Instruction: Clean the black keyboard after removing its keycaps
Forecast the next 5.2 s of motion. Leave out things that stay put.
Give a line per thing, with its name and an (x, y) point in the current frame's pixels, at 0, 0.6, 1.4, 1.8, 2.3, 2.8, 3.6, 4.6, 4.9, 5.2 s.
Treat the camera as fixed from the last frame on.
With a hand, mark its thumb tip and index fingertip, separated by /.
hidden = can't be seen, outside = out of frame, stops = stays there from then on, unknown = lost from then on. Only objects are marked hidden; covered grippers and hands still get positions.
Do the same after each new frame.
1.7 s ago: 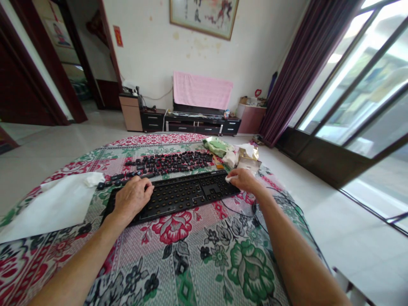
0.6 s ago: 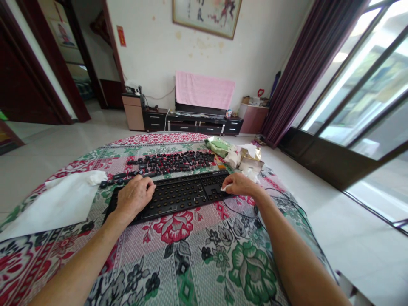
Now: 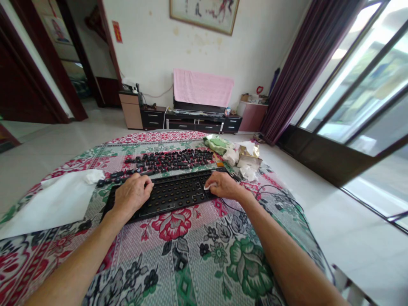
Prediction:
small white wipe: (208, 187) (229, 190) (225, 179) (231, 184) (207, 193) (188, 187) (188, 189) (205, 195) (211, 189) (187, 203)
right hand: (215, 189)/(206, 189) (234, 191)/(227, 193) (230, 179)/(223, 178) (237, 187)/(232, 187) (211, 193)/(204, 195) (194, 188)/(187, 189) (194, 190)/(186, 192) (210, 195)/(202, 198) (215, 188)/(208, 190) (194, 201)/(187, 205)

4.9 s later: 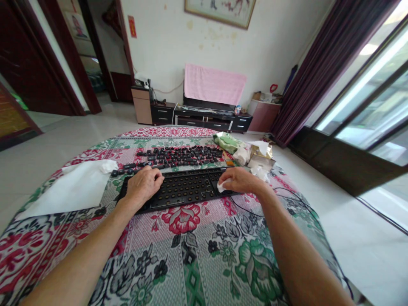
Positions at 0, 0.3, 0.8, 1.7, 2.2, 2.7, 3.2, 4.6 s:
small white wipe: (221, 187) (197, 198) (200, 194) (152, 202) (137, 204) (129, 205) (130, 204) (133, 198)
left hand: (162, 177)/(159, 180) (162, 177)/(160, 180) (162, 177)/(160, 180) (147, 179)/(150, 178) (142, 180)/(148, 179) (137, 178)/(143, 177) (129, 180)/(135, 178) (129, 181)/(136, 177)
right hand: (225, 186)/(218, 188) (204, 197)/(197, 201) (202, 194)/(197, 196) (157, 201)/(153, 203) (144, 203)/(143, 205) (133, 204)/(133, 205) (132, 203)/(131, 202) (140, 197)/(132, 199)

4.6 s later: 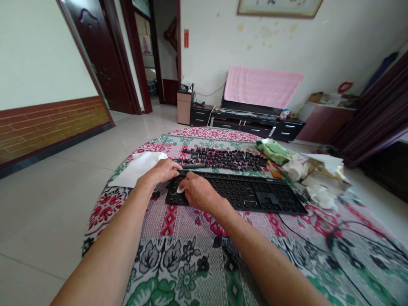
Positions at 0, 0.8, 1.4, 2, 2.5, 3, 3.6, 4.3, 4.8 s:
small white wipe: (180, 190) (175, 179) (208, 188) (234, 197) (275, 194) (264, 182) (284, 184) (289, 188) (279, 188)
left hand: (177, 173)/(182, 171) (174, 173)/(180, 170) (176, 172)/(180, 170) (178, 172)/(179, 170) (177, 172)/(179, 171) (200, 175)/(200, 173) (199, 175)/(200, 173) (199, 175)/(197, 177) (199, 175)/(197, 177)
right hand: (187, 190)/(179, 190) (180, 182)/(174, 180) (214, 188)/(206, 188) (242, 196)/(233, 195) (280, 192)/(275, 195) (269, 183)/(263, 181) (291, 186)/(284, 182) (295, 189)/(290, 190) (290, 192)/(278, 190)

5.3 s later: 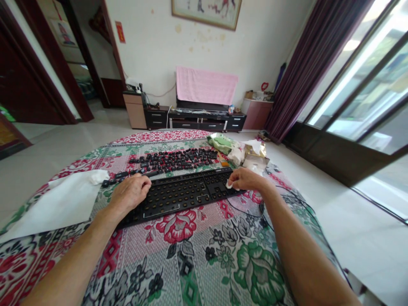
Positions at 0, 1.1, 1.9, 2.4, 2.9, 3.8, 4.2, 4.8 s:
small white wipe: (229, 184) (240, 189) (203, 172) (211, 172) (211, 170) (207, 179) (211, 174) (214, 178)
right hand: (235, 186)/(230, 188) (244, 187)/(244, 191) (208, 172)/(203, 173) (215, 173)/(210, 171) (217, 174)/(210, 170) (212, 179)/(206, 178) (214, 175)/(210, 174) (217, 178)/(214, 180)

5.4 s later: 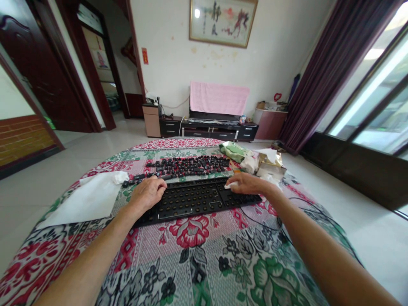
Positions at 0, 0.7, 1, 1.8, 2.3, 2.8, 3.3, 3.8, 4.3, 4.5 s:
small white wipe: (229, 185) (230, 185) (230, 185) (213, 179) (186, 181) stops
left hand: (163, 187)/(165, 189) (154, 185)/(158, 186) (155, 185)/(157, 188) (156, 186)/(156, 187) (151, 187)/(152, 188) (147, 187)/(147, 189) stops
right hand: (235, 189)/(226, 187) (232, 187)/(226, 186) (235, 185)/(229, 187) (217, 179)/(212, 181) (190, 182)/(186, 183) (193, 184)/(188, 184) (194, 184)/(188, 185) (193, 180)/(189, 181) (191, 180)/(190, 180) (191, 182)/(190, 184)

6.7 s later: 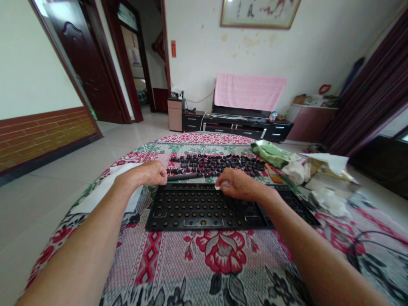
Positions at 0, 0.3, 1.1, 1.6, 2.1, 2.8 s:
small white wipe: (219, 186) (221, 186) (202, 186) (199, 186) (173, 185) (177, 186)
right hand: (225, 187)/(217, 188) (226, 186)/(220, 188) (207, 184)/(202, 188) (205, 187)/(198, 189) (179, 184)/(175, 186) (180, 185)/(179, 190)

